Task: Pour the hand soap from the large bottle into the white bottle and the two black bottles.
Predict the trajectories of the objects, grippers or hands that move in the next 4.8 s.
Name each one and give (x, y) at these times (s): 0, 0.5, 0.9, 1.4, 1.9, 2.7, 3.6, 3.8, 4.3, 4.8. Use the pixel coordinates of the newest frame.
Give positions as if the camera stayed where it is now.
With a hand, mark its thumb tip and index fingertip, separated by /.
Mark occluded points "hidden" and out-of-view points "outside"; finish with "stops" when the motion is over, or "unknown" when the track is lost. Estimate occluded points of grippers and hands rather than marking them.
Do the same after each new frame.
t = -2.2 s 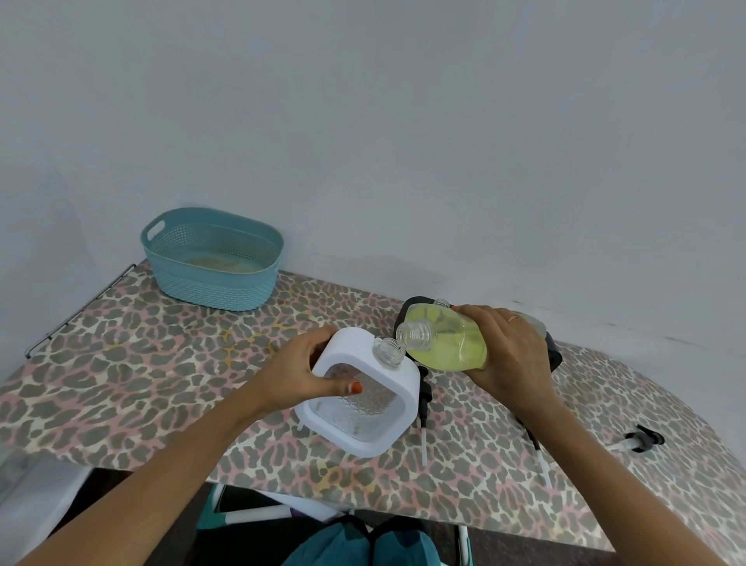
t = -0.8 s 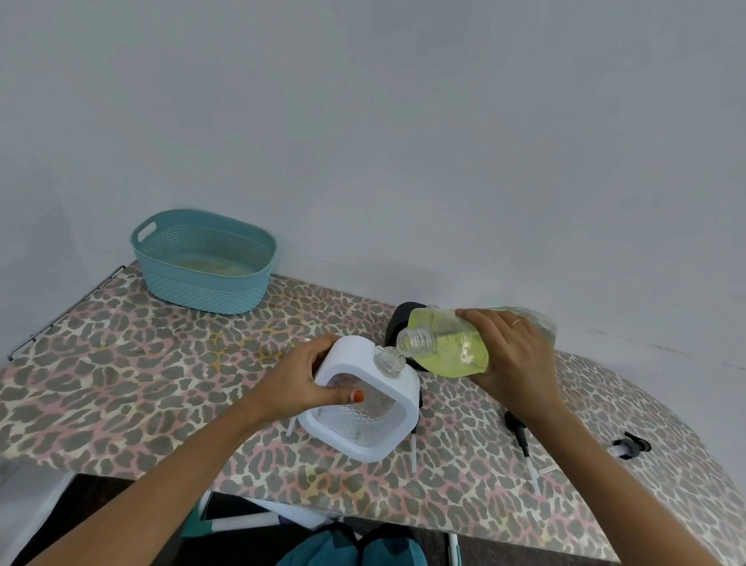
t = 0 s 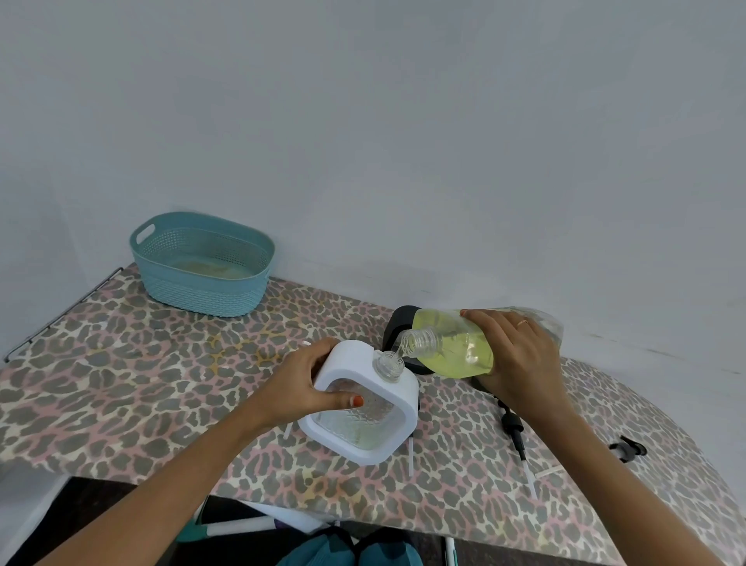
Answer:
large clear soap bottle: (478, 341) (480, 340) (485, 340) (488, 340) (491, 339) (494, 338) (495, 339) (497, 339) stops
white square dispenser bottle: (359, 403) (360, 403) (361, 406) (360, 407) (361, 409) (365, 411) (367, 412) (369, 412) (374, 413) (376, 415)
left hand: (367, 398)/(361, 355) (368, 400)/(362, 358) (369, 404)/(362, 362) (368, 408)/(364, 359) (367, 410)/(362, 361) (369, 413)/(363, 365) (373, 414)/(362, 370) (374, 412)/(365, 364) (378, 414)/(367, 371) (381, 415)/(370, 369)
right hand: (472, 366)/(468, 309) (476, 362)/(470, 308) (477, 363)/(472, 308) (478, 366)/(475, 309) (484, 363)/(479, 308) (482, 366)/(481, 307) (478, 372)/(484, 307) (480, 373)/(484, 309) (478, 368)/(489, 308) (483, 359)/(491, 308)

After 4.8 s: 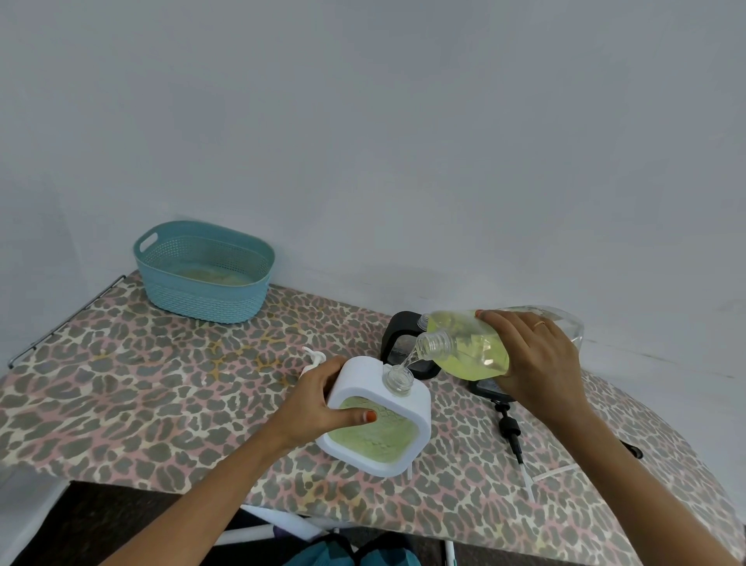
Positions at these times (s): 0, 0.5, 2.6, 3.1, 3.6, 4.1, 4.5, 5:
large clear soap bottle: (497, 342) (492, 348) hidden hidden (499, 424) stops
white square dispenser bottle: (374, 417) (377, 417) hidden hidden (330, 319) stops
black square dispenser bottle: (406, 338) (406, 338) (406, 338) (406, 338) (406, 338) (416, 345) stops

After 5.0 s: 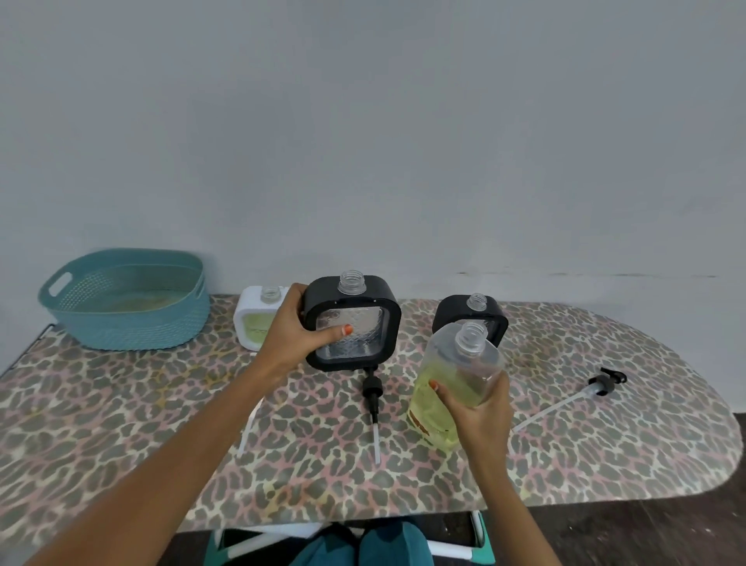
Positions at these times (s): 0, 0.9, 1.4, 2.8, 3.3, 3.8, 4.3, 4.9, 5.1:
large clear soap bottle: (456, 385) (445, 356) (447, 358) (475, 340) (478, 338) (482, 336) (486, 332) stops
black square dispenser bottle: (350, 322) (322, 422) (332, 428) (349, 429) (349, 429) (351, 430) (352, 429) stops
left hand: (347, 328)/(327, 296) (319, 424)/(323, 365) (330, 430)/(334, 375) (349, 429)/(344, 379) (349, 432)/(346, 379) stops
right hand: (428, 385)/(469, 371) (427, 379)/(449, 320) (429, 371)/(438, 324) (474, 356)/(456, 313) (475, 350)/(459, 310) (475, 350)/(465, 310) (472, 346)/(467, 305) (475, 344)/(467, 302) (479, 343)/(468, 301)

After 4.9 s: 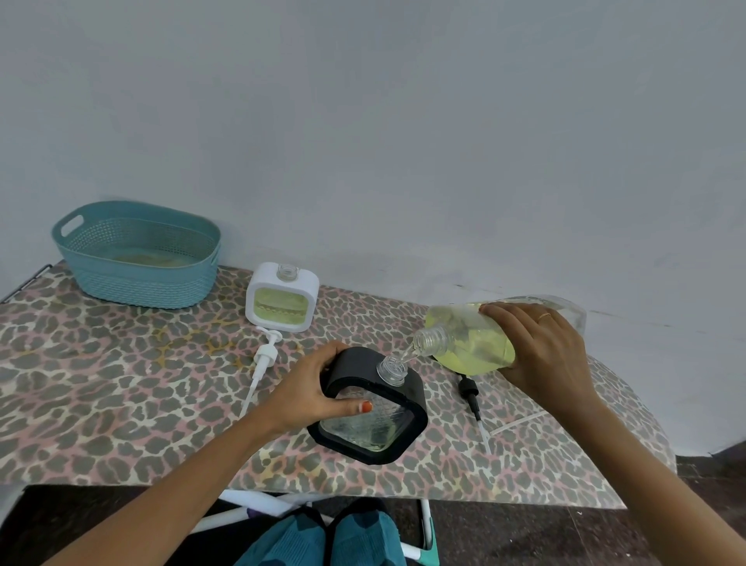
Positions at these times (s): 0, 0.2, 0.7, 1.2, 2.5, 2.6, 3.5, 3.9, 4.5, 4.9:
large clear soap bottle: (499, 334) (499, 334) (502, 333) (503, 333) (509, 333) (509, 333) (511, 333) (508, 337) (494, 347) (472, 347)
black square dispenser bottle: (368, 405) (370, 405) (373, 407) (373, 407) (378, 407) (378, 406) (382, 408) (385, 408) (390, 408) (389, 391)
left hand: (376, 405)/(366, 360) (378, 404)/(368, 360) (382, 406)/(370, 360) (382, 404)/(368, 361) (384, 407)/(368, 360) (384, 405)/(368, 361) (389, 411)/(373, 364) (386, 408)/(376, 364) (391, 406)/(381, 363) (390, 388)/(379, 349)
right hand: (481, 347)/(487, 306) (485, 346)/(488, 305) (489, 345)/(490, 308) (491, 342)/(491, 306) (503, 342)/(496, 303) (503, 343)/(496, 304) (502, 344)/(497, 306) (500, 347)/(495, 310) (481, 367)/(485, 320) (456, 365)/(487, 323)

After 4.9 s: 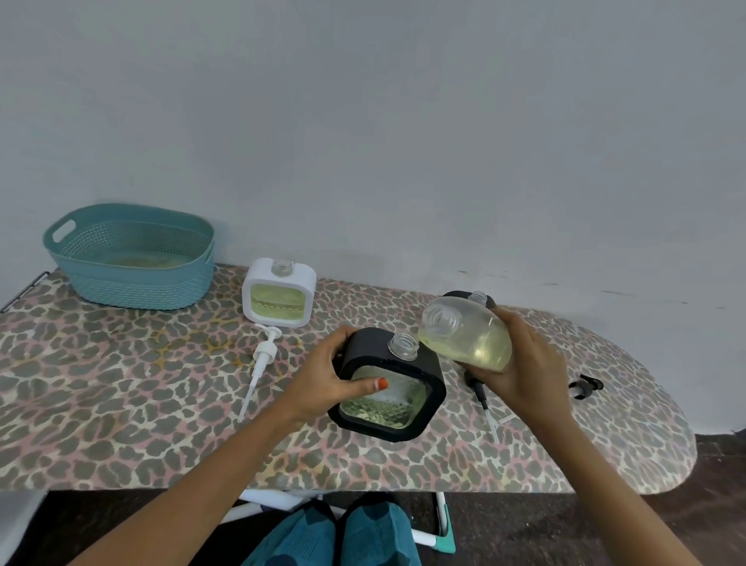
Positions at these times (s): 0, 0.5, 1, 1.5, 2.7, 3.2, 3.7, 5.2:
large clear soap bottle: (472, 336) (475, 377) (480, 381) (483, 376) (488, 377) (488, 380) (480, 384) (450, 350)
black square dispenser bottle: (387, 385) (400, 319) (390, 306) (387, 310) (382, 315) stops
black square dispenser bottle: (471, 300) (471, 300) (471, 300) (471, 300) (478, 317) (501, 281) (427, 292) (330, 411)
left hand: (387, 382)/(376, 342) (393, 321)/(386, 283) (384, 310)/(375, 279) (379, 316)/(370, 284) (470, 329)/(452, 291) (489, 290)/(473, 256) (420, 298)/(403, 251) (357, 403)/(349, 356)
right hand: (456, 355)/(487, 310) (441, 380)/(486, 367) (448, 392)/(495, 362) (461, 387)/(498, 362) (464, 380)/(493, 365) (465, 385)/(495, 365) (451, 382)/(494, 364) (430, 364)/(446, 319)

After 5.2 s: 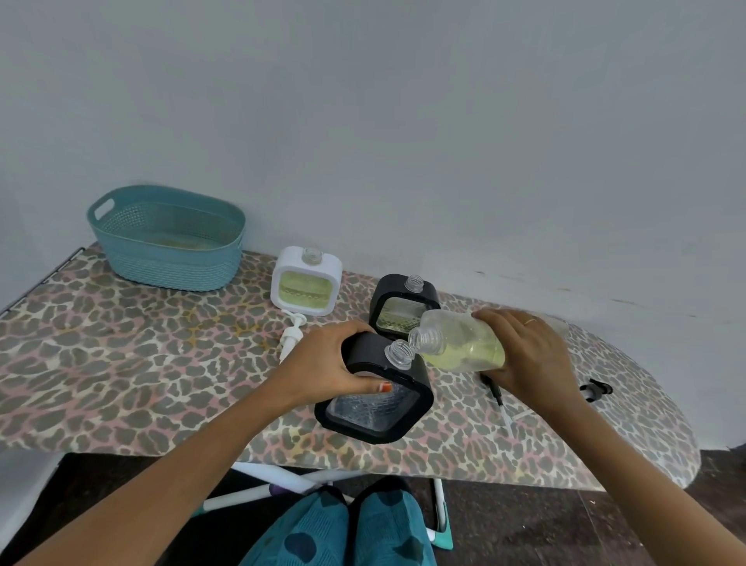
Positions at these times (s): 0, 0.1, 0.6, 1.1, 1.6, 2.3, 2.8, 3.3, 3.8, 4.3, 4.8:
large clear soap bottle: (480, 341) (481, 341) (496, 336) (502, 335) (513, 332) (522, 329) (528, 327) (532, 325) stops
black square dispenser bottle: (374, 389) (374, 390) (379, 390) (385, 392) stops
left hand: (391, 386)/(386, 341) (392, 388)/(387, 342) (397, 388)/(390, 342) (400, 391)/(395, 343) (402, 393)/(397, 346) stops
right hand: (461, 353)/(477, 312) (463, 351)/(477, 313) (487, 352)/(483, 310) (506, 349)/(489, 311) (510, 343)/(498, 310) (514, 344)/(507, 307) (521, 338)/(512, 306) (521, 334)/(516, 303) stops

